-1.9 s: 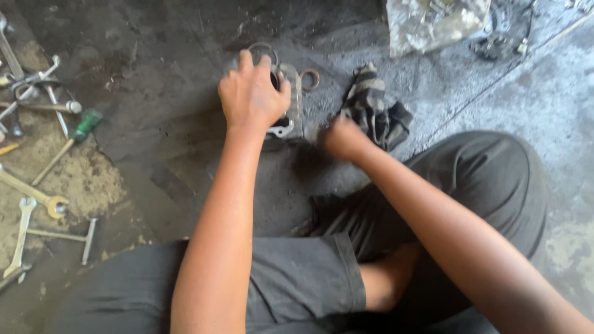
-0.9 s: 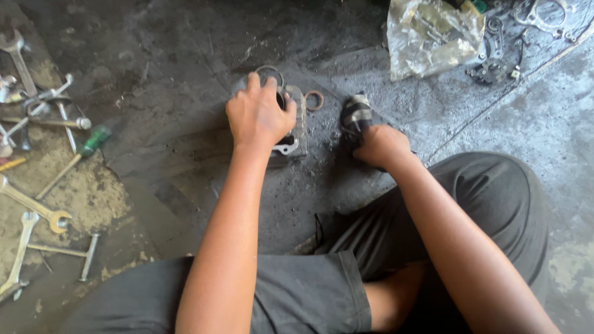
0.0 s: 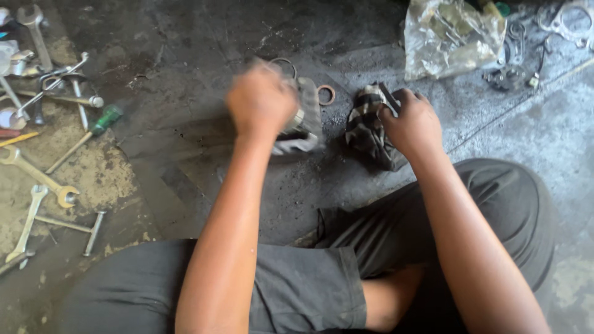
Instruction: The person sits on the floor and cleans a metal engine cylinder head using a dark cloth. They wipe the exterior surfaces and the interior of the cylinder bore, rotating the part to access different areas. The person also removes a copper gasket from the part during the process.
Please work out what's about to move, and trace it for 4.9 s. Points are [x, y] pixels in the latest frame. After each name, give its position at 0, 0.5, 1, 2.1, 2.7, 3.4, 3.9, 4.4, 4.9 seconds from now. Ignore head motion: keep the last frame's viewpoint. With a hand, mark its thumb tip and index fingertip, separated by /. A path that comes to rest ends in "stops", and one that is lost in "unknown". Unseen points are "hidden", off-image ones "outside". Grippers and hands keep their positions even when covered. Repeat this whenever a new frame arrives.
finned metal engine cylinder: [297, 121] [313, 121] [318, 130] [303, 127] [299, 132] [297, 131] [297, 133] [304, 136] [312, 142]
flat metal scraper blade: [390, 98] [376, 97] [376, 88] [364, 135] [373, 121] hidden hidden hidden [340, 178]
left hand: [277, 65]/[267, 60] [326, 111]/[287, 94] [314, 106]/[289, 105] [296, 102]/[285, 81] [296, 106]/[292, 88] [295, 107]/[291, 90] [296, 108]/[293, 90] [311, 116]/[305, 91] [323, 122]/[317, 94]
right hand: [382, 110]/[397, 99] [370, 107]/[377, 107] [369, 93]/[381, 94] [373, 142]/[364, 130] [373, 125]/[383, 120] [342, 170]/[349, 161] [348, 163]/[358, 153] [327, 181]/[344, 167] [338, 185]/[363, 176]

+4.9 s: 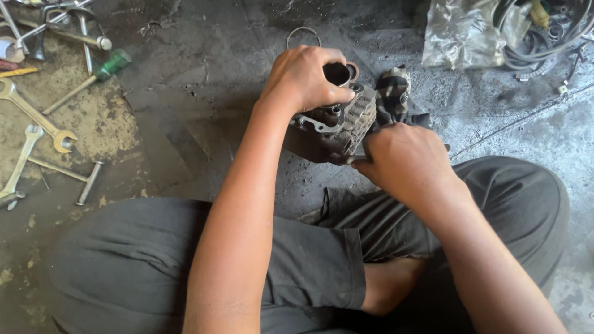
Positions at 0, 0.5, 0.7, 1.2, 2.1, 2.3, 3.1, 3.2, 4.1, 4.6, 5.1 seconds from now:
finned metal engine cylinder: [332, 119] [334, 118] [334, 115] [333, 117] [334, 115] [334, 114] [323, 102] [324, 102] [334, 109] stops
flat metal scraper blade: [358, 159] [353, 159] hidden hidden [352, 156] [353, 159] [351, 141] [351, 141] [374, 141] [373, 143] [364, 139]
left hand: [349, 98]/[344, 69] [351, 100]/[348, 68] [349, 101]/[347, 69] [347, 100]/[344, 68] [347, 98]/[346, 68] [347, 95]/[345, 64] [329, 71]/[321, 47] [331, 72]/[322, 49] [347, 86]/[344, 59] stops
right hand: [356, 166]/[382, 160] [351, 165]/[372, 159] [349, 165]/[370, 158] [350, 171]/[373, 165] [349, 164]/[372, 160] [352, 168]/[377, 162] [346, 151]/[368, 144] [347, 150]/[369, 143] [377, 149]/[396, 142] [372, 151]/[391, 143] [364, 147]/[384, 137]

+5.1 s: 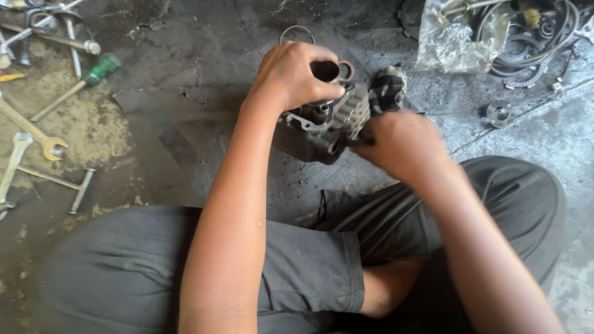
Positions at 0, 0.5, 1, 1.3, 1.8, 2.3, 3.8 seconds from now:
finned metal engine cylinder: [323, 115] [317, 109] [319, 106] stops
flat metal scraper blade: [357, 143] [376, 131] [387, 113] [386, 92] [349, 134] [391, 90] [365, 121]
left hand: [336, 92]/[335, 65] [325, 83]/[322, 56] [326, 80]/[325, 55] [327, 80]/[325, 56] [323, 77]/[323, 57] [328, 79]/[326, 57] [325, 77]/[323, 52]
right hand: [357, 151]/[376, 141] [382, 143]/[396, 134] [399, 123]/[404, 114] [408, 98]/[396, 90] [365, 142]/[355, 130] [400, 104]/[400, 95] [373, 133]/[372, 121]

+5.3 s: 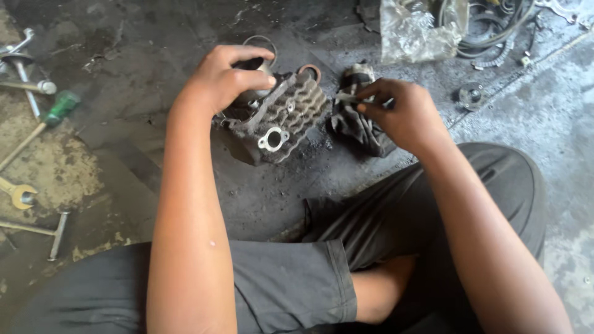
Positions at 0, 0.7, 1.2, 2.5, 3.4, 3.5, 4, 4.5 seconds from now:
finned metal engine cylinder: [275, 113] [251, 118] [259, 129] [260, 129] [257, 128] [258, 127] [266, 126] [266, 123]
flat metal scraper blade: [346, 98] [331, 116] [299, 143] [321, 118] [309, 127] [308, 128] [306, 138] [291, 141]
left hand: [270, 84]/[271, 56] [241, 63]/[235, 67] [250, 77]/[241, 78] [251, 79]/[243, 81] [253, 77]/[245, 79] [251, 76]/[243, 79] [253, 76]/[245, 78] [248, 72]/[241, 76]
right hand: [359, 108]/[360, 92] [341, 127]/[340, 112] [317, 153]/[315, 141] [333, 127]/[327, 114] [318, 146]/[308, 142] [317, 138]/[310, 133] [331, 161]/[327, 149] [297, 151]/[290, 143]

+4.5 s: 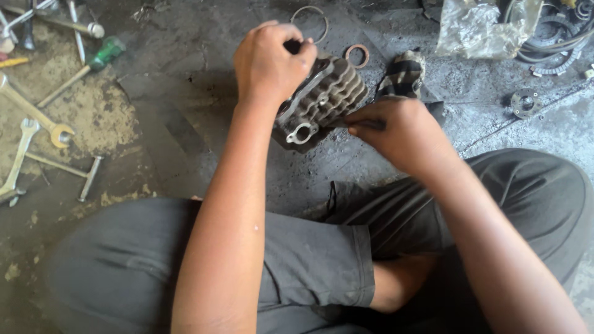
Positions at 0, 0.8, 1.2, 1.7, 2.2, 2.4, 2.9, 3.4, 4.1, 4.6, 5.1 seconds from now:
flat metal scraper blade: [342, 122] [364, 118] [359, 116] [373, 101] [344, 128] [350, 122] [367, 108] hidden hidden [370, 112] hidden
left hand: [308, 44]/[299, 47] [309, 42]/[301, 42] [311, 42]/[301, 43] [316, 46]/[303, 47] [319, 50]/[306, 50] [320, 44]/[307, 43] [319, 47]/[306, 49] [321, 43]/[311, 43] stops
right hand: [347, 132]/[340, 123] [374, 131]/[376, 122] [371, 130]/[373, 120] [371, 119]/[372, 113] [349, 142]/[351, 131] [338, 148]/[339, 140] [364, 127]/[367, 116] [351, 136]/[349, 126] [349, 144]/[346, 133] [365, 134]/[368, 118] [356, 135]/[356, 125]

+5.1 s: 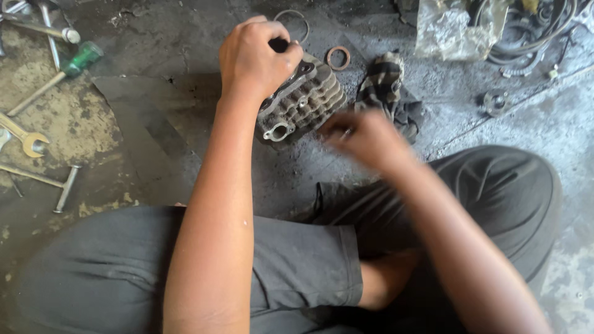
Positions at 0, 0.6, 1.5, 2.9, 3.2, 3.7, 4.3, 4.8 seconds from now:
finned metal engine cylinder: [299, 96] [300, 111] [289, 115] [307, 65] [304, 71] [305, 59] [290, 95] [286, 97]
flat metal scraper blade: hidden hidden hidden [339, 79] [346, 61] [354, 68] hidden hidden
left hand: [296, 45]/[285, 44] [307, 54]/[289, 55] [239, 73]/[229, 106] [291, 39]/[263, 29] [278, 31]/[258, 37] [253, 43]/[255, 46] [232, 50]/[219, 67] [218, 77]/[253, 92]
right hand: [334, 136]/[334, 126] [329, 68]/[346, 82] [321, 88]/[330, 89] [357, 70]/[335, 96] [347, 69]/[332, 95] [364, 62]/[340, 68] [341, 68]/[334, 90] [360, 54]/[340, 72]

